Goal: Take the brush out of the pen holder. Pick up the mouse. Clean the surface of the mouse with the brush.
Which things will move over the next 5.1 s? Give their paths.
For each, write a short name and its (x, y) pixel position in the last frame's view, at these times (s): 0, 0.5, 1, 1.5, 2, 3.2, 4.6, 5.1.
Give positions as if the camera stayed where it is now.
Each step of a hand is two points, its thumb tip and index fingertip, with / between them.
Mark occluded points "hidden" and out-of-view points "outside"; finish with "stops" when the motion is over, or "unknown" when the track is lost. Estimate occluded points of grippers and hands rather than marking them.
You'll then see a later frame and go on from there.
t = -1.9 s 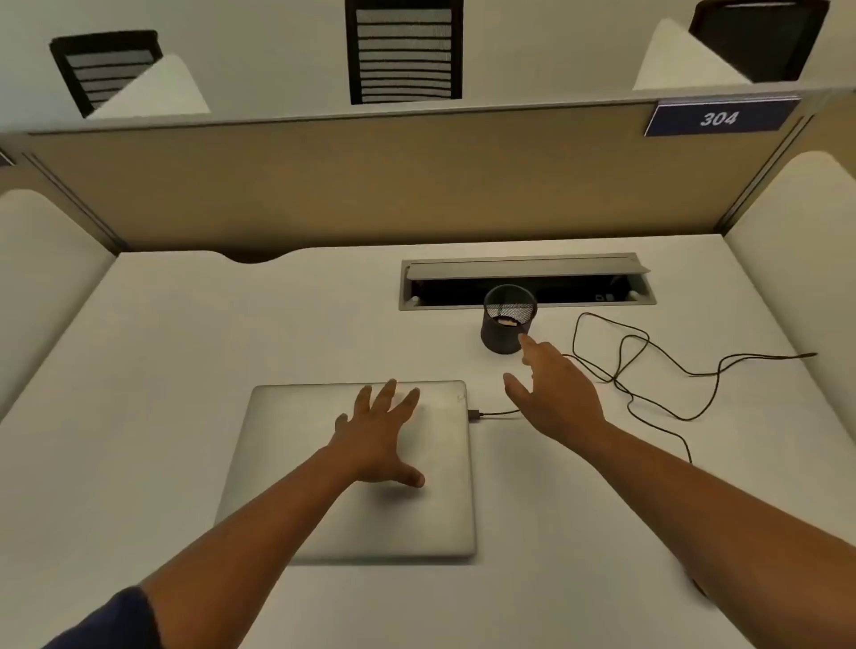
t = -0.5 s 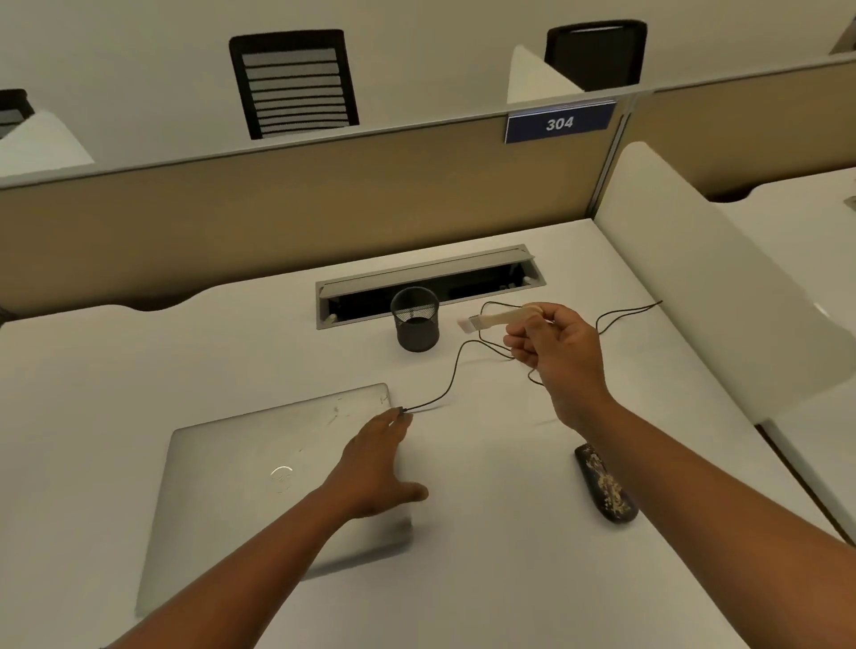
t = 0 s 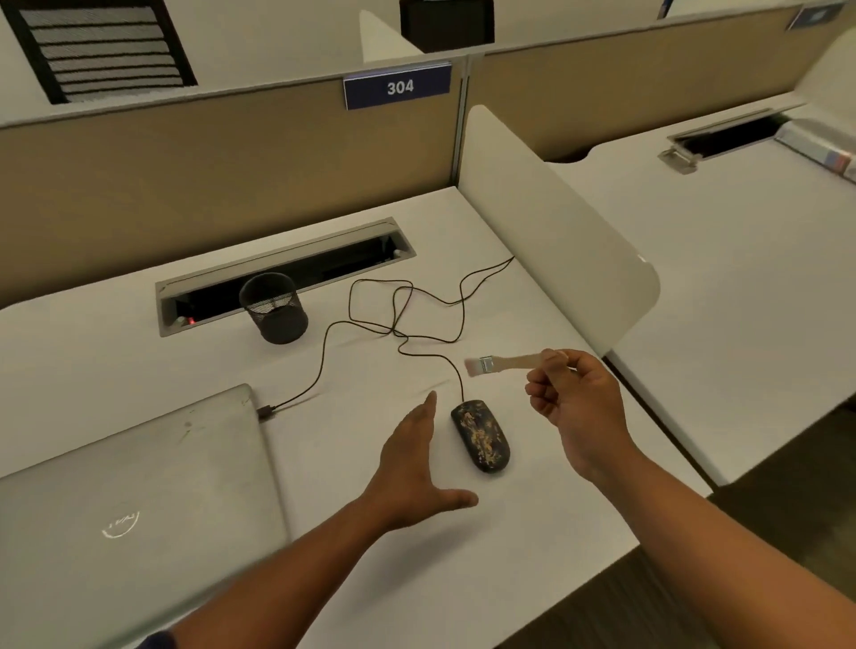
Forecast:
small wooden-handled brush: (515, 363) (569, 390) (611, 461) outside outside outside outside outside
black wired computer mouse: (480, 435) (492, 433) (529, 495) (662, 642) outside outside outside outside
left hand: (483, 497)/(432, 387) (515, 475)/(456, 376) (543, 561)/(509, 420) outside/(654, 531) outside/(773, 609) outside outside/(767, 622) outside/(755, 613)
right hand: (552, 354)/(544, 362) (613, 385)/(593, 390) (672, 475)/(643, 469) outside outside outside outside outside

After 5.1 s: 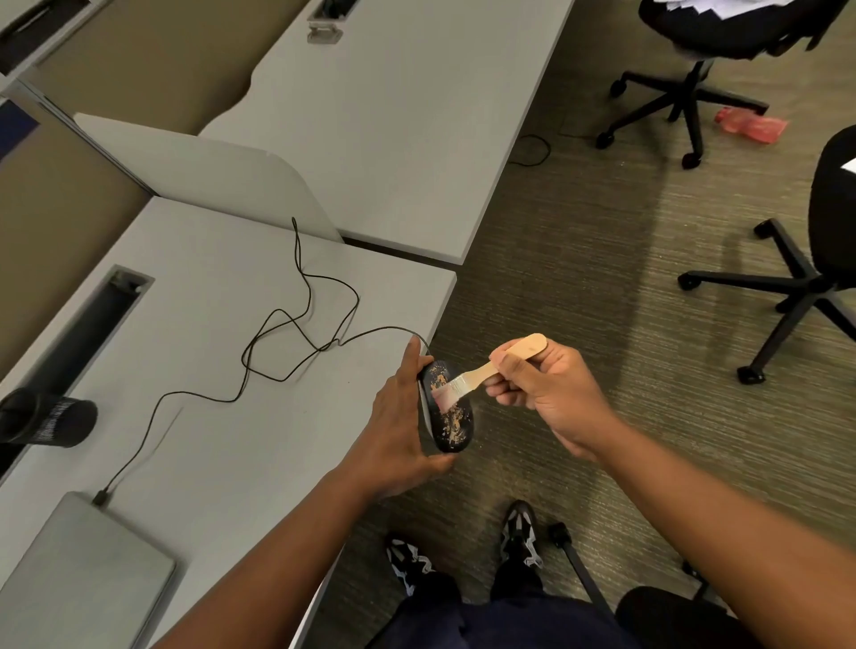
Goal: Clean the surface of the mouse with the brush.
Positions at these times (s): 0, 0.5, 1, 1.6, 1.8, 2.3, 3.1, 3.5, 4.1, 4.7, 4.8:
small wooden-handled brush: (490, 369) (490, 376) (509, 372) (477, 376) (478, 383) (490, 394) (484, 389) (507, 393) (479, 413) (479, 390) (477, 403)
right hand: (496, 357)/(491, 359) (497, 365)/(491, 367) (509, 360)/(507, 363) (481, 362)/(477, 364) (481, 371)/(477, 372) (492, 383)/(488, 384) (491, 377)/(487, 378) (510, 378)/(507, 381) (480, 404)/(478, 412) (481, 389)/(475, 390) (479, 396)/(473, 401)

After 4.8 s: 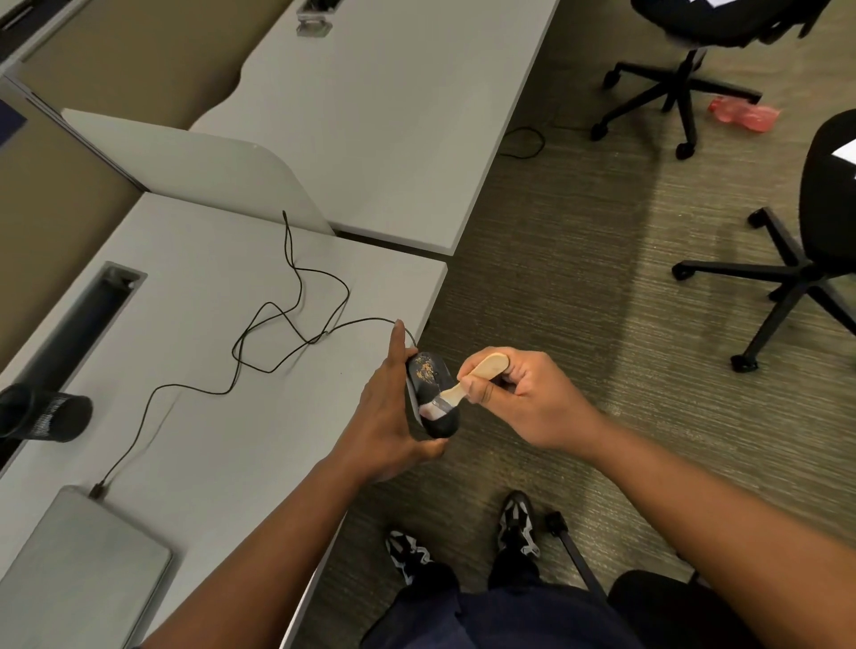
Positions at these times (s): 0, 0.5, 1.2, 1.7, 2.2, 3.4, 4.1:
small wooden-handled brush: (463, 388) (472, 382) (478, 356) (493, 342) (486, 365) (491, 355) (498, 357)
black wired computer mouse: (433, 395) (435, 395) (454, 419) (454, 419) (453, 423) stops
left hand: (453, 447)/(397, 319) (455, 445)/(397, 321) (460, 469)/(411, 340) (461, 471)/(407, 341) (464, 477)/(411, 340) (469, 483)/(413, 349) (469, 481)/(406, 349)
right hand: (465, 381)/(459, 386) (473, 376)/(468, 380) (481, 355)/(475, 354) (496, 339)/(490, 338) (482, 344)/(483, 351) (489, 349)/(482, 349) (501, 345)/(492, 352)

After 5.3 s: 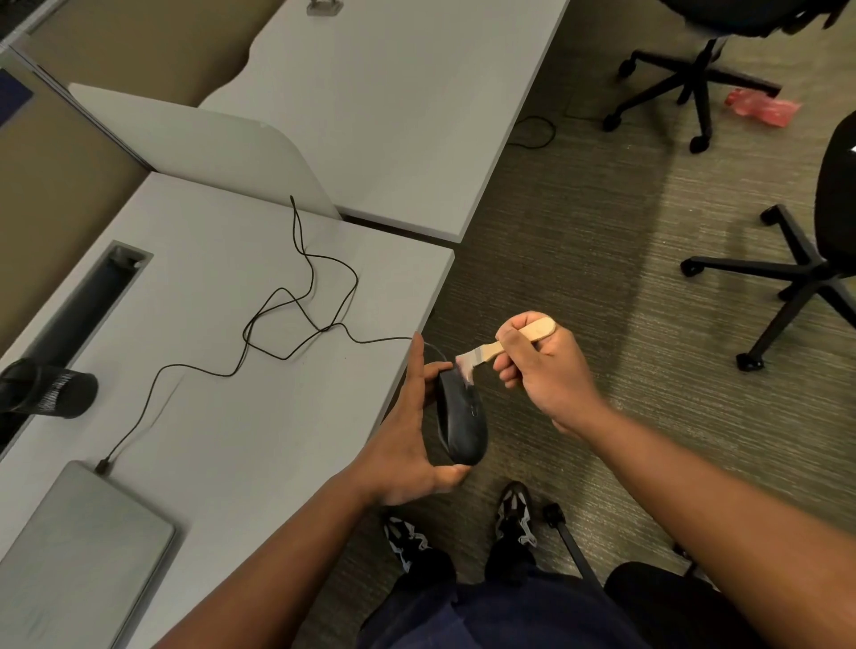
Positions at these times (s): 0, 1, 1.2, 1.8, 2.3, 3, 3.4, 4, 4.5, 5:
small wooden-handled brush: (504, 345) (507, 338) (500, 345) (492, 359) (505, 359) (508, 349) (510, 350) (494, 355) (500, 346) (508, 344)
black wired computer mouse: (461, 418) (462, 417) (461, 415) (449, 403) (445, 399) stops
left hand: (468, 471)/(414, 339) (468, 472)/(418, 338) (469, 469)/(420, 334) (463, 456)/(410, 328) (460, 453)/(401, 328) (461, 447)/(402, 325) (462, 446)/(405, 326) stops
right hand: (504, 328)/(496, 338) (505, 323)/(498, 335) (497, 328)/(490, 345) (486, 341)/(483, 361) (495, 345)/(492, 360) (501, 332)/(496, 345) (503, 335)/(495, 344) (487, 347)/(474, 349) (497, 332)/(480, 339) (511, 353)/(499, 347)

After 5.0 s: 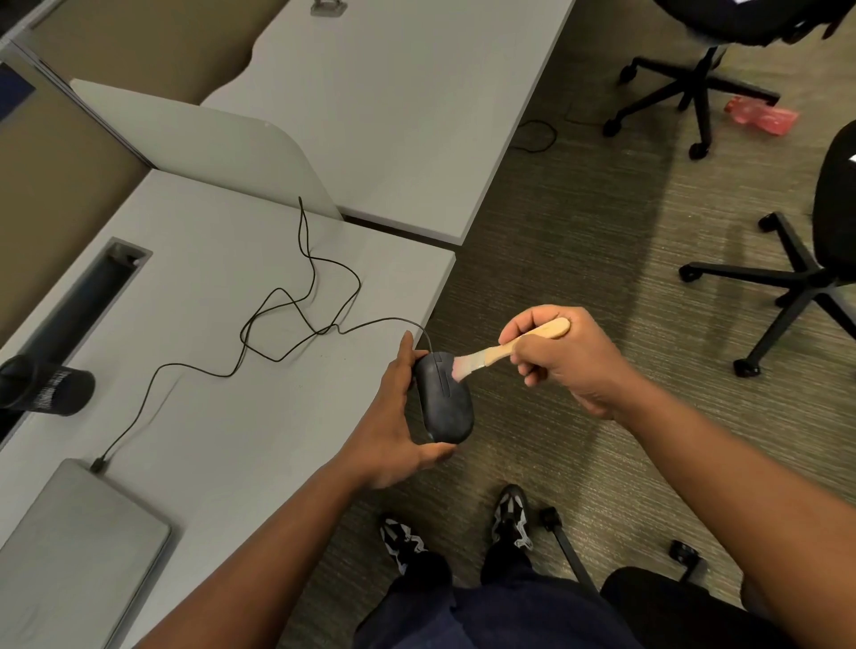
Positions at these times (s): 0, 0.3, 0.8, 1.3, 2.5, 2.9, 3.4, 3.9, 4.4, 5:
small wooden-handled brush: (510, 348) (514, 347) (505, 337) (494, 336) (496, 324) (496, 347) (493, 332) (488, 343) (495, 328) (481, 338)
black wired computer mouse: (444, 397) (447, 398) (448, 401) (452, 411) (458, 428) (459, 436) (457, 438) (459, 433) (456, 426) (463, 432)
left hand: (464, 451)/(412, 329) (461, 454)/(416, 335) (462, 454)/(419, 335) (466, 465)/(425, 342) (460, 484)/(436, 358) (458, 492)/(436, 366) (458, 493)/(436, 365) (458, 488)/(439, 363) (457, 482)/(437, 358) (462, 488)/(445, 360)
right hand: (512, 356)/(501, 351) (517, 348)/(504, 347) (504, 335)/(495, 334) (494, 330)/(485, 331) (490, 320)/(485, 322) (485, 342)/(480, 353) (487, 330)/(480, 334) (482, 337)/(474, 349) (492, 325)/(486, 328) (474, 340)/(470, 343)

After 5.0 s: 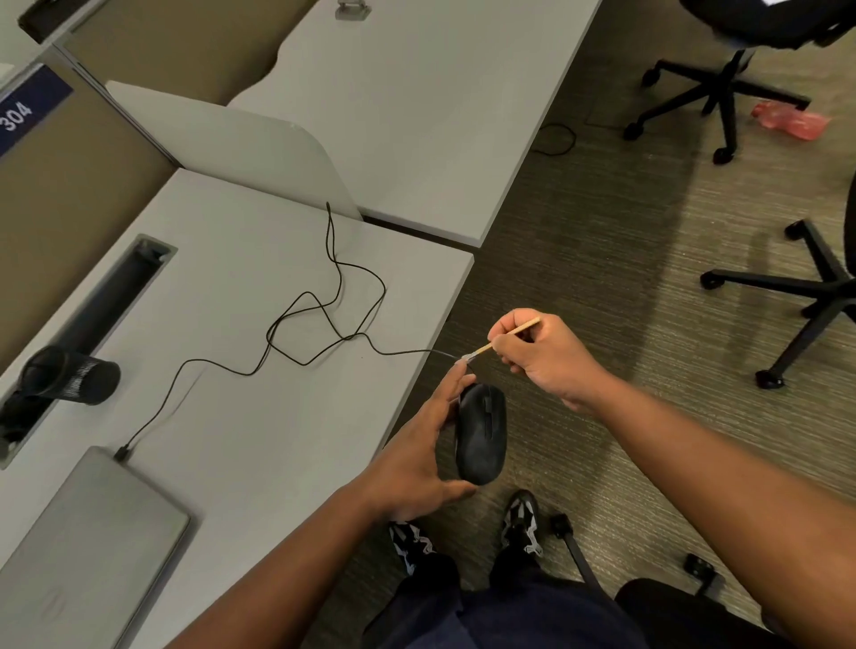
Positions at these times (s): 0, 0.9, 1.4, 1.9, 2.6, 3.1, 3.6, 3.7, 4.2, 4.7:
small wooden-handled brush: (500, 340) (514, 329) (503, 340) (499, 345) (499, 346) (505, 352) (494, 349) (503, 363) (485, 358) (479, 343)
black wired computer mouse: (480, 434) (465, 416) (466, 419) (465, 420) (462, 420) (454, 401) (450, 389) stops
left hand: (478, 490)/(464, 361) (468, 471)/(442, 349) (470, 475)/(440, 349) (467, 477)/(432, 348) (469, 474)/(432, 347) (466, 461)/(415, 334) (464, 449)/(413, 324) stops
right hand: (493, 342)/(488, 345) (510, 308)/(508, 326) (493, 329)/(494, 345) (489, 332)/(491, 350) (489, 333)/(488, 348) (501, 352)/(491, 352) (495, 350)/(483, 354) (498, 356)/(486, 362) (479, 347)/(469, 360) (475, 341)/(464, 351)

